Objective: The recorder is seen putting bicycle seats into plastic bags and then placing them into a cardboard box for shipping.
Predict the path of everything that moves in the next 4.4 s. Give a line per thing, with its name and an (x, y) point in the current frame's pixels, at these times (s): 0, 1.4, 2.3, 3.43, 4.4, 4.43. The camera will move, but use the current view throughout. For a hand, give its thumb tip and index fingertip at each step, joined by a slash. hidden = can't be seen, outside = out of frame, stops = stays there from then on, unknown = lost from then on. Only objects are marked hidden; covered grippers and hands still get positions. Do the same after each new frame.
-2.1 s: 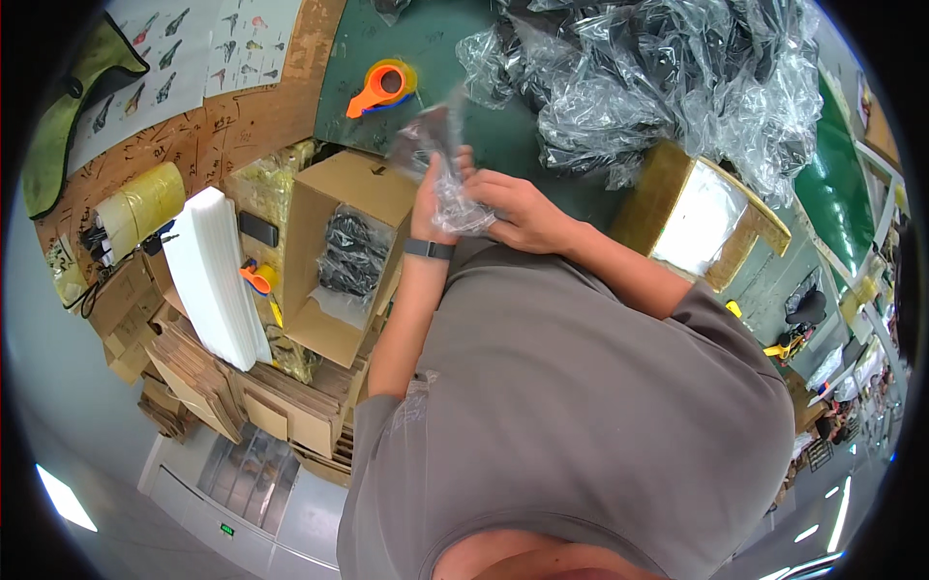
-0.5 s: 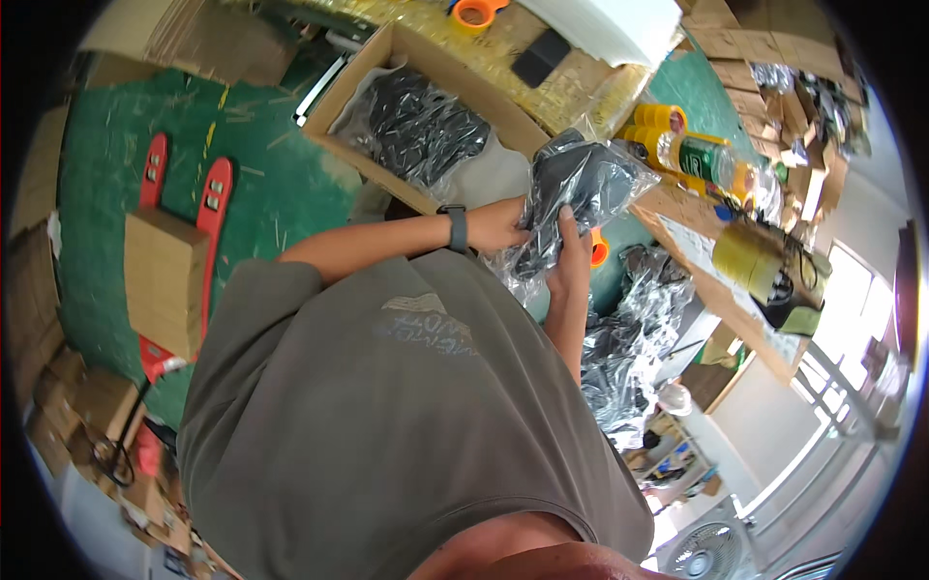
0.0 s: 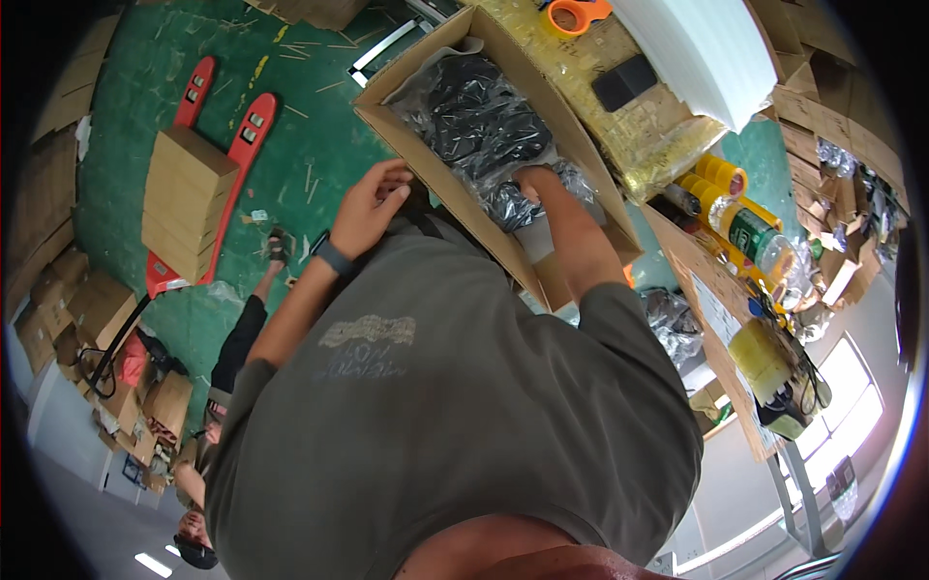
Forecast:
black bicycle seat in clear plastic bag: hidden (539, 393) (611, 336) (562, 263) (607, 256) (607, 248)
black bicycle seat in clear plastic bag: hidden (586, 362) (586, 362) (587, 332) (648, 317) (648, 309)
left hand: (411, 193)/(412, 164) (570, 361)/(582, 355) (591, 346)/(596, 331) (543, 283)/(548, 267) (577, 314)/(602, 298) (573, 311)/(598, 293)
right hand: (538, 202)/(527, 184) (557, 384)/(567, 387) (573, 367)/(584, 349) (578, 321)/(561, 335) (583, 340)/(620, 333) (586, 344)/(623, 339)

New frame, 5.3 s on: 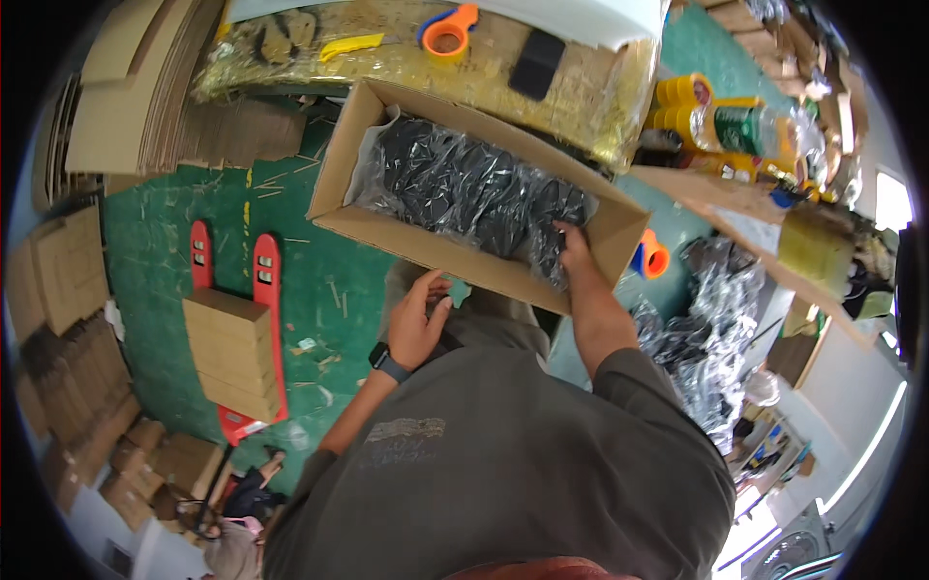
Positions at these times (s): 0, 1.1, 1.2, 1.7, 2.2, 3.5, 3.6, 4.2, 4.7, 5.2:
white foam sheet: hidden outside outside outside outside (580, 183) (588, 189) (555, 195) (504, 183) (489, 197)
left hand: (449, 302)/(442, 270) outside outside outside outside (553, 207)/(547, 196) (564, 212)/(558, 202) (555, 252)/(550, 244) (452, 168)/(426, 115) (427, 170)/(425, 122)
right hand: (552, 221)/(550, 216) (619, 336)/(617, 314) (576, 360)/(578, 353) (451, 378)/(455, 378) (553, 343)/(572, 333) (596, 312)/(602, 285) (597, 316)/(604, 290) (605, 367)/(623, 337) (579, 229)/(627, 196) (547, 228)/(587, 197)

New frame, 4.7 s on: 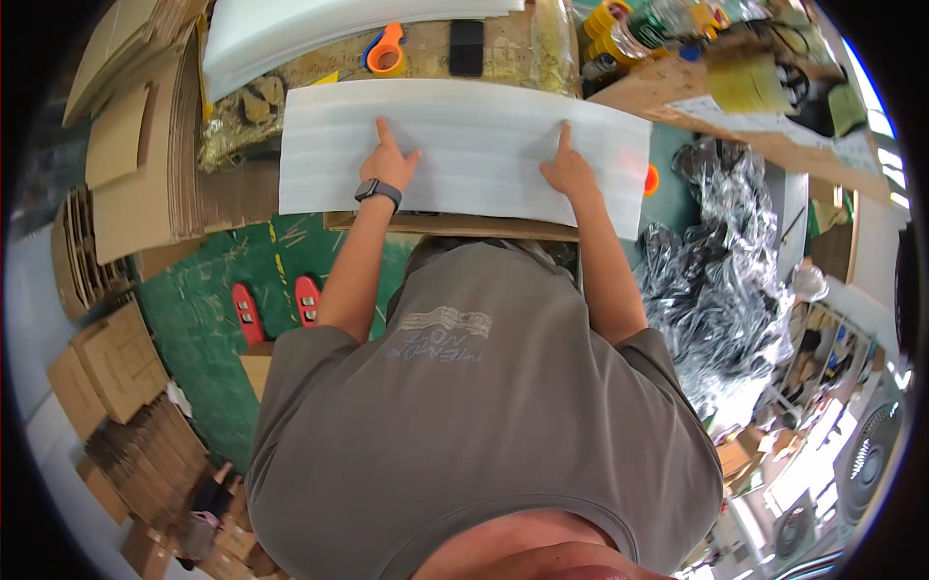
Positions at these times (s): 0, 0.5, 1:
white foam sheet: (467, 151) (465, 168) (449, 182)
left hand: (418, 154)/(382, 122) (406, 166)/(389, 130) (395, 189)/(382, 148)
right hand: (543, 164)/(572, 120) (525, 177)/(550, 139) (530, 181)/(559, 151)

